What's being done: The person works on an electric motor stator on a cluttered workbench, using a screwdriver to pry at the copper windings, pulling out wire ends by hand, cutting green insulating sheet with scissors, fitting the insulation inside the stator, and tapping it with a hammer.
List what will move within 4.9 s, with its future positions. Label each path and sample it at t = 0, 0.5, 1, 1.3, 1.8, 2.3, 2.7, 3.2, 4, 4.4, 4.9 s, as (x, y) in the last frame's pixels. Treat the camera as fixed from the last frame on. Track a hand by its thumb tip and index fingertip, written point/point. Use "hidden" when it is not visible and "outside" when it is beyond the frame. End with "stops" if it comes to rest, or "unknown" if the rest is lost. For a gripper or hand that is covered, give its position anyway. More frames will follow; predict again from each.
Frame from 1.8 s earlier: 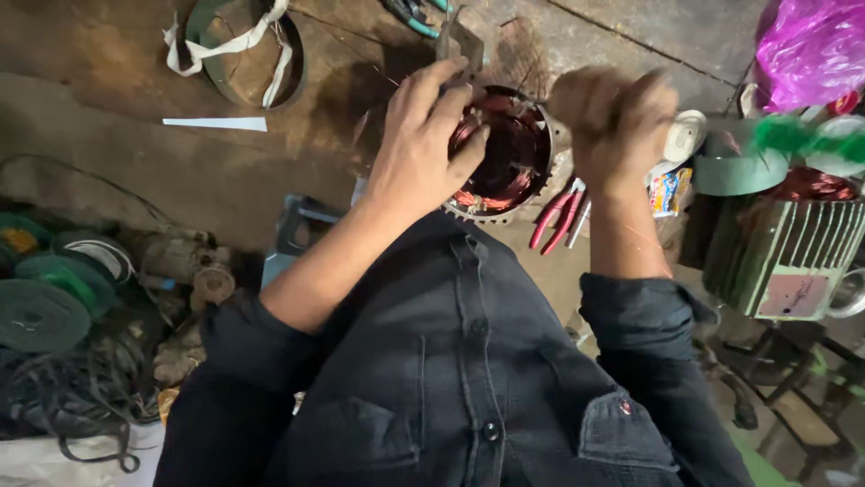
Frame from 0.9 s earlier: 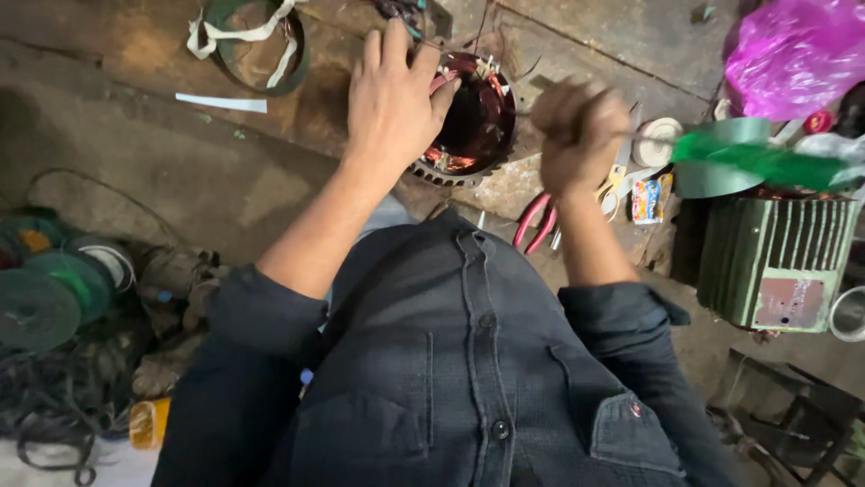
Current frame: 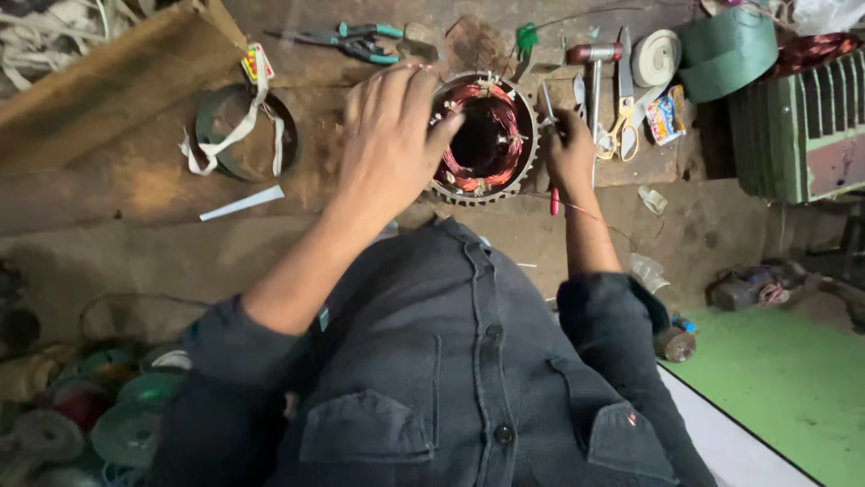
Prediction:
left hand: (461, 119)/(444, 64) (493, 27)/outside (399, 130)/(374, 104) (469, 142)/(481, 98) (474, 105)/(505, 75) (476, 104)/(516, 82) (489, 112)/(519, 79) (484, 107)/(516, 80) (504, 101)/(525, 64) (397, 167)/(394, 157) (466, 185)/(461, 158)
right hand: (546, 113)/(554, 95) (528, 139)/(522, 128) (568, 179)/(566, 150) (534, 157)/(542, 123) (512, 183)/(485, 153) (509, 198)/(484, 157) (501, 206)/(481, 164) (501, 205)/(482, 167) (503, 204)/(492, 167) (541, 191)/(545, 177) (543, 163)/(547, 144)

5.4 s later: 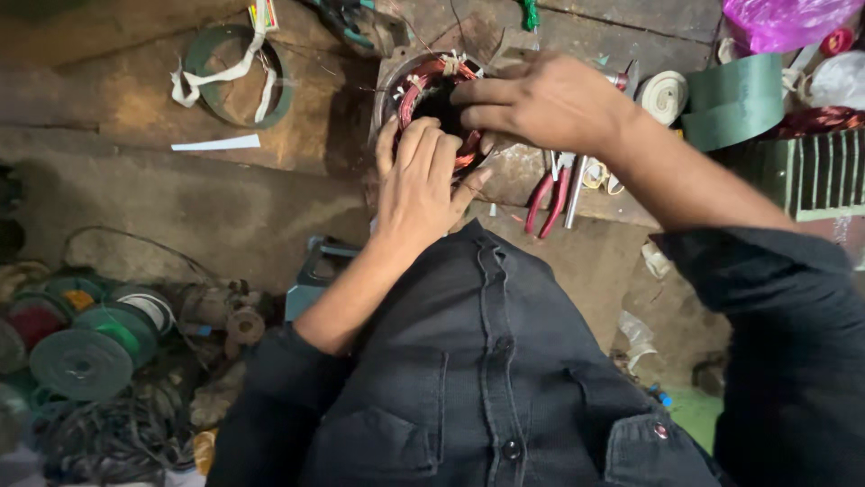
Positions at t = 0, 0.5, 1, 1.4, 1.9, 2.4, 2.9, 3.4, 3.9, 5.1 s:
left hand: (492, 175)/(455, 145) (502, 165)/(454, 148) (396, 138)/(378, 98) (422, 92)/(414, 74) (400, 103)/(403, 86) (393, 110)/(407, 87) (391, 108)/(406, 86) (394, 108)/(410, 85) (388, 107)/(406, 80) (381, 105)/(396, 88)
right hand: (491, 134)/(464, 111) (496, 118)/(473, 105) (556, 203)/(558, 183) (506, 201)/(512, 179) (479, 218)/(507, 184) (459, 217)/(498, 169) (538, 180)/(597, 144) (516, 214)/(646, 146) (564, 200)/(643, 144) (514, 211)/(568, 157)

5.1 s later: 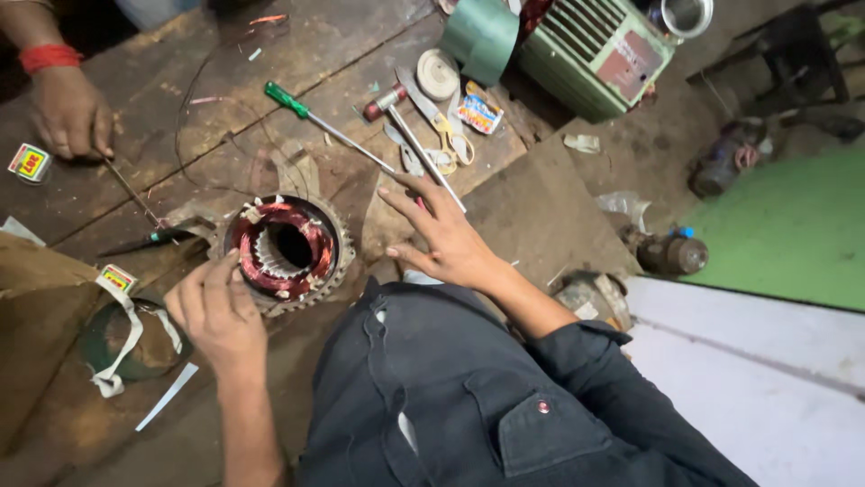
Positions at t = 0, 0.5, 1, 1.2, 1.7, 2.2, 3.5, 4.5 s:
left hand: (235, 274)/(233, 254) (243, 290)/(233, 270) (233, 305)/(219, 287) (235, 293)/(223, 279) (267, 280)/(251, 269) (260, 289)/(259, 278) (318, 307)/(294, 281) (259, 301)/(218, 292)
right hand: (389, 255)/(383, 193) (367, 280)/(359, 224) (335, 247)/(321, 221) (330, 236)/(322, 215) (334, 236)/(328, 224) (341, 245)/(337, 240) (416, 279)/(404, 279) (241, 219)/(190, 191)

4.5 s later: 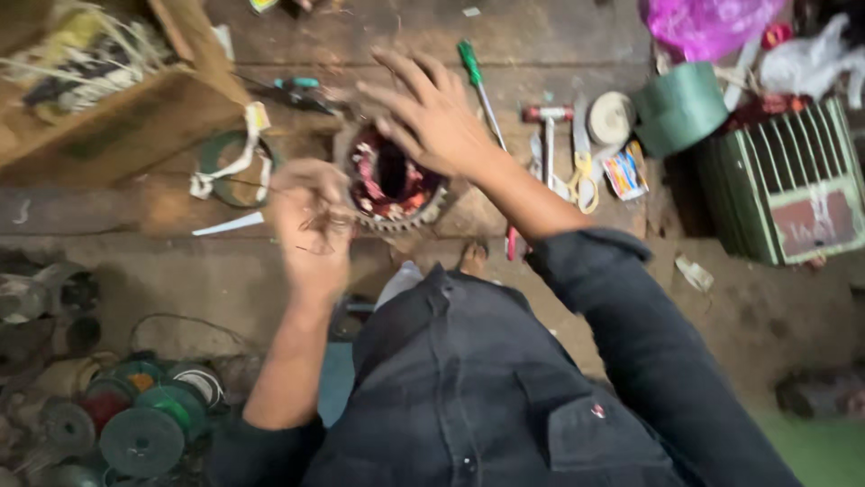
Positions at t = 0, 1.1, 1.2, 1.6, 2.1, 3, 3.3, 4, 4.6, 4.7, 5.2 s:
long green insulating strip: (241, 168) (241, 168) (241, 168) (241, 168) (24, 126) (446, 214) (475, 211) (447, 174) (441, 171) (441, 171) (441, 157)
white cloth ribbon: (236, 165) (236, 165) (236, 165) (236, 165) (120, 115) hidden hidden hidden hidden hidden hidden
left hand: (351, 201)/(328, 173) (419, 280)/(421, 266) (396, 278)/(393, 263) (303, 215)/(262, 183) (51, 165)/(6, 160) (342, 224)/(362, 202) (358, 237)/(368, 220) (363, 224)/(373, 204) (350, 210)/(358, 192) (350, 210)/(357, 193) (333, 227)/(339, 210)
right hand: (378, 132)/(359, 86) (611, 173)/(625, 155) (599, 181)/(607, 162) (589, 171)/(595, 156) (598, 183)/(601, 180) (499, 246)/(484, 232) (470, 253)/(447, 230) (461, 206)/(439, 191) (449, 208)/(428, 194) (447, 208)/(426, 192) (467, 184)/(472, 182)

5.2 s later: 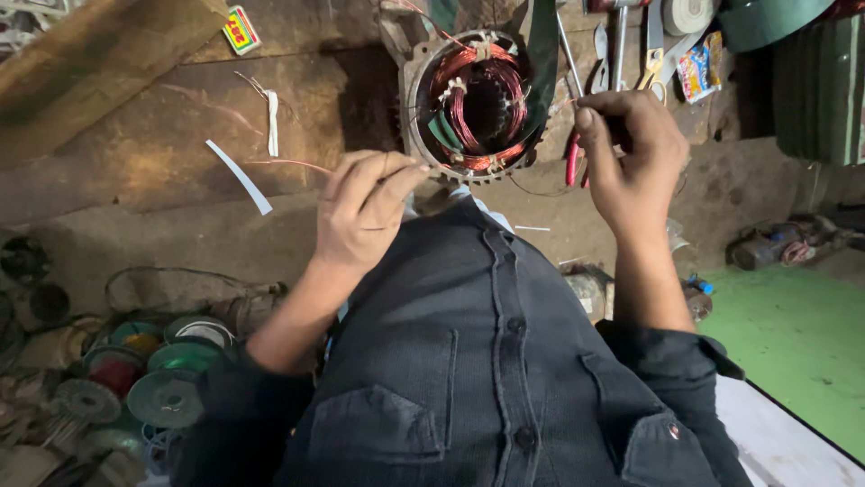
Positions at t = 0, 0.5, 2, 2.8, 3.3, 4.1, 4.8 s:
long green insulating strip: (541, 74) (549, 57) (702, 67) (610, 52) outside (693, 4) outside
brass-handled scissors: (653, 58) (653, 58) (653, 58) (620, 80) (652, 121) (665, 82) (671, 47)
left hand: (412, 181)/(427, 162) (444, 135)/(460, 115) (585, 80)/(578, 41) (580, 42)/(573, 63) outside outside outside
right hand: (578, 110)/(585, 108) (549, 87)/(562, 90) (688, 68)/(668, 77) (601, 80)/(632, 60) (623, 162)/(605, 167) (639, 133)/(608, 147) (652, 74)/(622, 104)

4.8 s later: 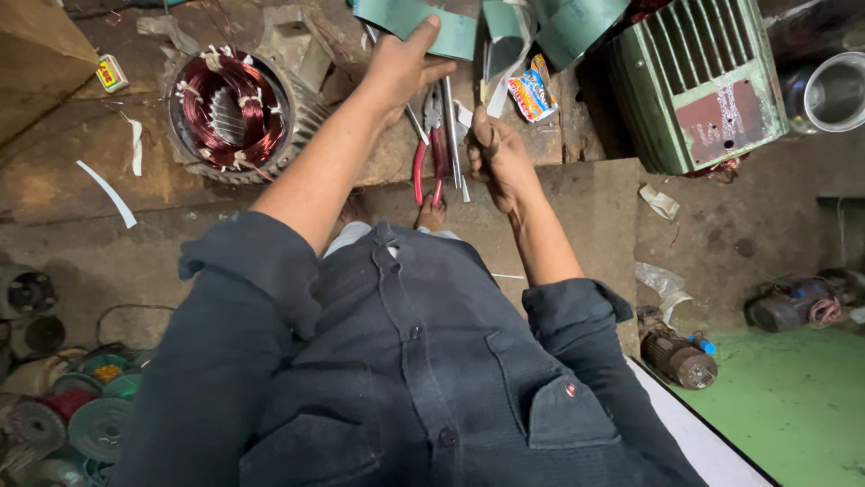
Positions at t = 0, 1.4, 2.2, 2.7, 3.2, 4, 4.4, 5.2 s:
short green insulation piece: (416, 23) (429, 125) (433, 140) (449, 145) (428, 121) (439, 142) (476, 168) (449, 162)
brass-handled scissors: (481, 78) (498, 156) (500, 168) (512, 145) (485, 152) (498, 159) (529, 127) (500, 134)
left hand: outside/(463, 0) (439, 115)/(442, 97) (446, 133)/(453, 114) (460, 128)/(474, 119) (432, 90)/(440, 80) (452, 107)/(451, 100) (489, 160)/(501, 145) (467, 111)/(454, 93)
right hand: (478, 104)/(469, 135) (499, 242)/(519, 199) (493, 234)/(533, 218) (489, 209)/(519, 207) (462, 217)/(482, 205) (480, 212)/(519, 219) (518, 179)/(496, 192) (465, 199)/(474, 197)

